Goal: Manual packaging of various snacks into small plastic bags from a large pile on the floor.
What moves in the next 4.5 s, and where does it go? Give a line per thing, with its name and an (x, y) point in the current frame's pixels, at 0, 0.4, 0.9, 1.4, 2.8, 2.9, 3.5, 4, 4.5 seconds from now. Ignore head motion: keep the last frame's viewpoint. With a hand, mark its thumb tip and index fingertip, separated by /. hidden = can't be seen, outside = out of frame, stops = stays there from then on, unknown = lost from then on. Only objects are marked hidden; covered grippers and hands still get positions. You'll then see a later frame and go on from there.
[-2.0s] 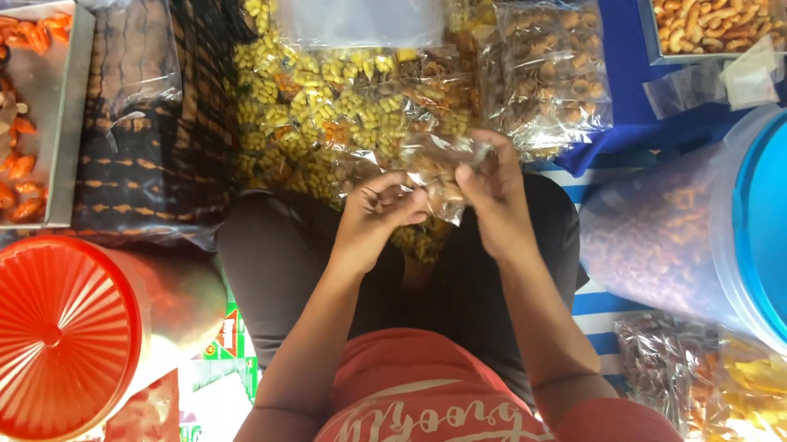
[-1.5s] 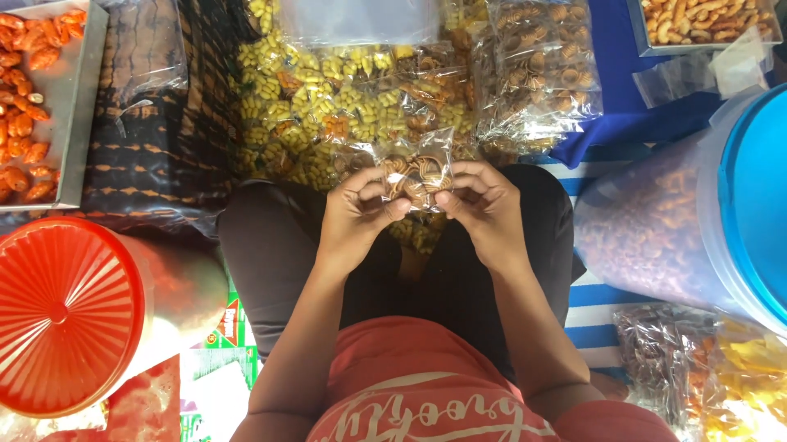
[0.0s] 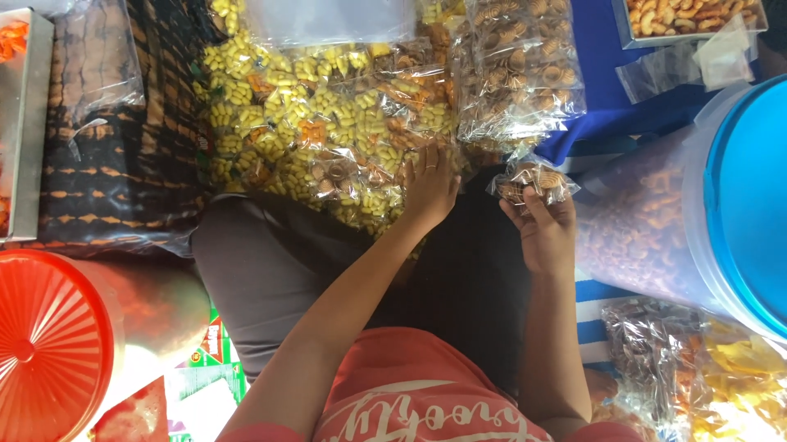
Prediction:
small clear packet of brown spiral biscuits: (532, 184) (450, 149) (372, 156) (357, 166) hidden hidden hidden hidden hidden
small clear packet of brown spiral biscuits: hidden hidden hidden hidden (439, 65) (433, 66) (373, 191) (385, 214) (408, 258)
large clear plastic bag: (384, 150) (389, 142) (380, 150) (376, 152) (384, 173) stops
left hand: (458, 177)/(444, 148) (450, 185)/(432, 154) (454, 208)/(434, 167) (443, 226)/(447, 182) (368, 176)/(351, 153) (364, 172)/(348, 148) (391, 210)/(372, 190) (377, 225)/(372, 215) (375, 234)/(380, 237)
right hand: (529, 184)/(535, 179) (432, 154)/(445, 132) (375, 139)/(372, 140) (362, 175)/(364, 146) (424, 70)/(419, 65) (422, 67)/(414, 59) (408, 214)/(422, 181) (431, 235)/(438, 217) (441, 241)/(457, 221)

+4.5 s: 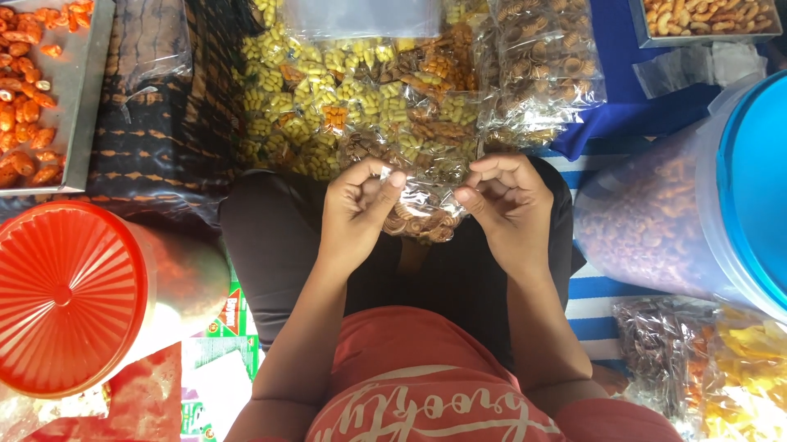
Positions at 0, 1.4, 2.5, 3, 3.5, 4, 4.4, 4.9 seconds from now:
small clear packet of brown spiral biscuits: (424, 204) (423, 166) (529, 162) (431, 142) (379, 138) (399, 151) (410, 150) (399, 152)
large clear plastic bag: (412, 133) (412, 133) (407, 146) (408, 142) (408, 139) (415, 151) (428, 163) (423, 150)
left hand: (395, 180)/(398, 186) (410, 176)/(410, 166) (482, 207)/(483, 179) (472, 196)/(459, 156) (459, 194)/(454, 149) (390, 132)/(376, 112) (380, 142)/(365, 133) (372, 133)/(361, 119)
right hand: (457, 187)/(473, 169) (448, 180)/(461, 155) (528, 161)/(546, 152) (424, 144)/(427, 133) (374, 125)/(389, 115) (398, 147)/(395, 125) (429, 155)/(420, 127) (423, 138)/(406, 126)

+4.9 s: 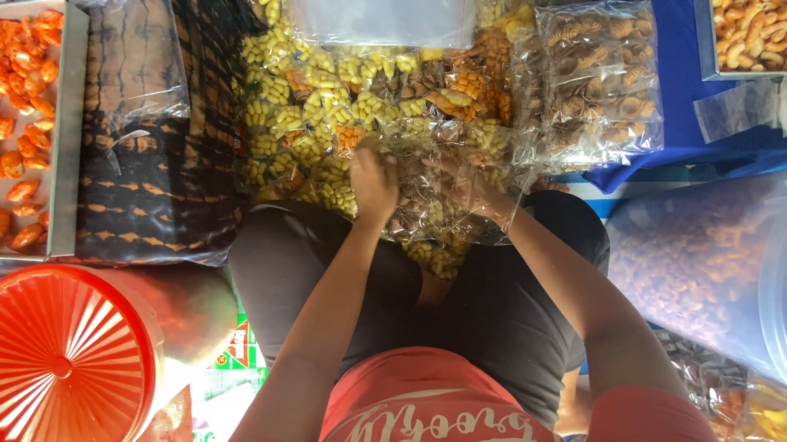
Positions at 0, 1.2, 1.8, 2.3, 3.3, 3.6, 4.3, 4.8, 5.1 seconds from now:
small clear packet of brown spiral biscuits: hidden (426, 78) (446, 174) (459, 250) (590, 217) (551, 202) (463, 157) (420, 155) (418, 150)
large clear plastic bag: (449, 184) (462, 188) (462, 188) (462, 188) (462, 188) (463, 200) (452, 187) stops
left hand: (390, 157)/(378, 140) (424, 176)/(416, 143) (433, 170)/(405, 184) (464, 267)/(453, 237) (523, 274)/(548, 249) (523, 246)/(529, 200) (524, 255)/(518, 206) (529, 270)/(520, 214) (444, 201)/(445, 167)
right hand: (451, 174)/(430, 151) (406, 92)/(446, 52) (432, 208)/(474, 138) (487, 263)/(491, 231) (589, 217)/(616, 201) (538, 205)/(547, 184) (477, 181)/(487, 158) (425, 149)/(422, 140) (425, 145)/(428, 130)

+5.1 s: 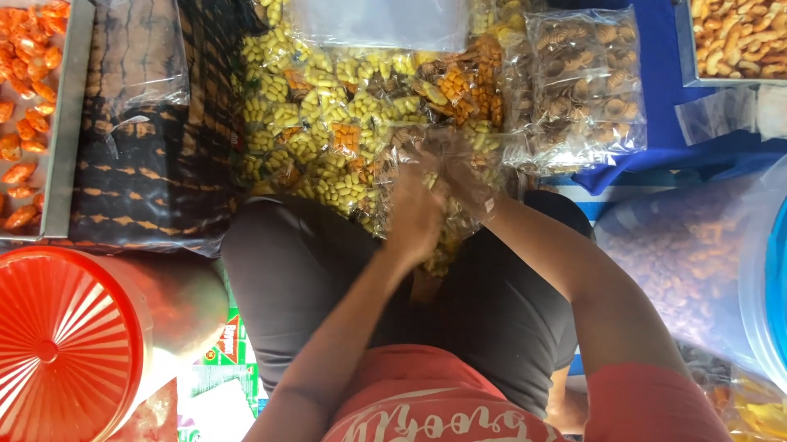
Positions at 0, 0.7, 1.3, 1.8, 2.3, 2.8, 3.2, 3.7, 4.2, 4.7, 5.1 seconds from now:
small clear packet of brown spiral biscuits: hidden (396, 85) (384, 89) (392, 92) (437, 148) (453, 234) (472, 250) (604, 210) (531, 197) (460, 183) (433, 188)
left hand: (435, 196)/(437, 163) (429, 164)/(421, 132) (404, 152)/(404, 123) (383, 146)/(383, 115) (415, 171)/(406, 133) (454, 252)/(447, 225) (455, 266)/(448, 238) (454, 258)/(454, 225) (525, 228)/(515, 191) (527, 240)/(518, 195) (527, 249)/(519, 202)
right hand: (419, 144)/(422, 130) (492, 164)/(486, 135) (407, 97)/(388, 72) (392, 91)/(392, 89) (481, 149)/(481, 147) (465, 242)/(472, 216) (480, 246)/(484, 225) (588, 205)/(619, 213) (524, 199)/(534, 198) (453, 186)/(452, 172) (426, 189)/(427, 179)

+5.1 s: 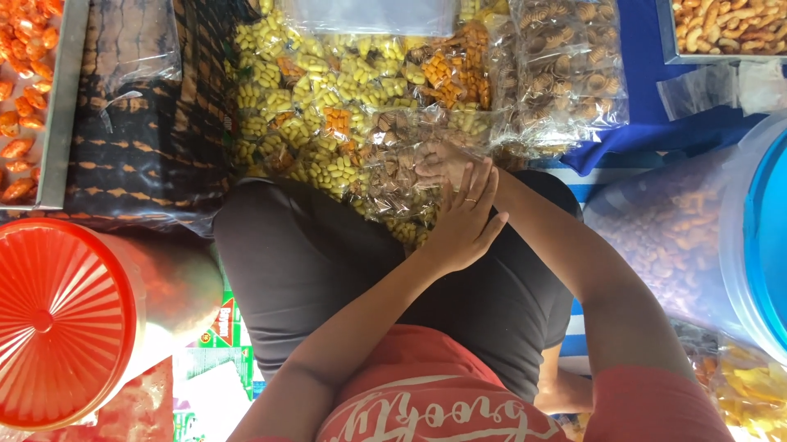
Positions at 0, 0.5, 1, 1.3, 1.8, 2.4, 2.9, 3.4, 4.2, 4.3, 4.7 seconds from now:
small clear packet of brown spiral biscuits: (418, 165) (399, 165) hidden hidden hidden hidden hidden hidden hidden hidden hidden
small clear packet of brown spiral biscuits: hidden hidden hidden hidden hidden hidden (422, 52) (437, 120) (433, 221) (439, 223) (441, 224)
left hand: (507, 215)/(498, 170) (472, 199)/(491, 182) (412, 166)/(406, 137) (424, 168)/(411, 135) (402, 156)/(399, 131) (383, 139)/(387, 131) (380, 142)/(385, 130) (387, 148)/(382, 116) (391, 194)/(394, 200) (404, 200)/(405, 204) (406, 204)/(405, 208)
right hand: (411, 165)/(413, 157) (404, 167)/(402, 159) (475, 161)/(472, 118) (526, 119)/(529, 85) (421, 73)/(418, 75) (421, 74)/(427, 65) (416, 55)/(407, 55) (456, 109)/(454, 73) (480, 203)/(466, 194) (476, 196)/(473, 201) (470, 196)/(481, 191)

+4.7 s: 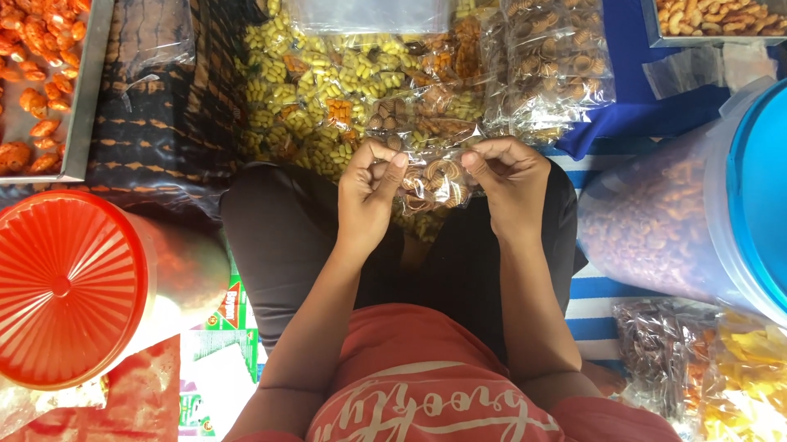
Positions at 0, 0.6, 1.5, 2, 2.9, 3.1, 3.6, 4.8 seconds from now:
small clear packet of brown spiral biscuits: (434, 180) (410, 154) (433, 179) (536, 139) (451, 155) (441, 160) (436, 163) hidden
large clear plastic bag: (437, 129) (437, 129) (437, 129) (437, 129) (439, 144) (438, 147) (437, 148) (435, 157)
left hand: (400, 159)/(400, 165) (414, 159)/(415, 155) (429, 206)/(422, 162) (407, 166)/(409, 150) (380, 185)/(387, 160) (383, 183)/(387, 158) (385, 176)/(389, 154) (426, 170)/(428, 148)
right hand: (460, 153)/(472, 149) (428, 209)/(442, 207) (460, 161)/(463, 162) (560, 133)/(565, 132) (456, 156)/(465, 141) (453, 161)/(447, 147) (449, 147)/(438, 144) (445, 48)/(434, 59)

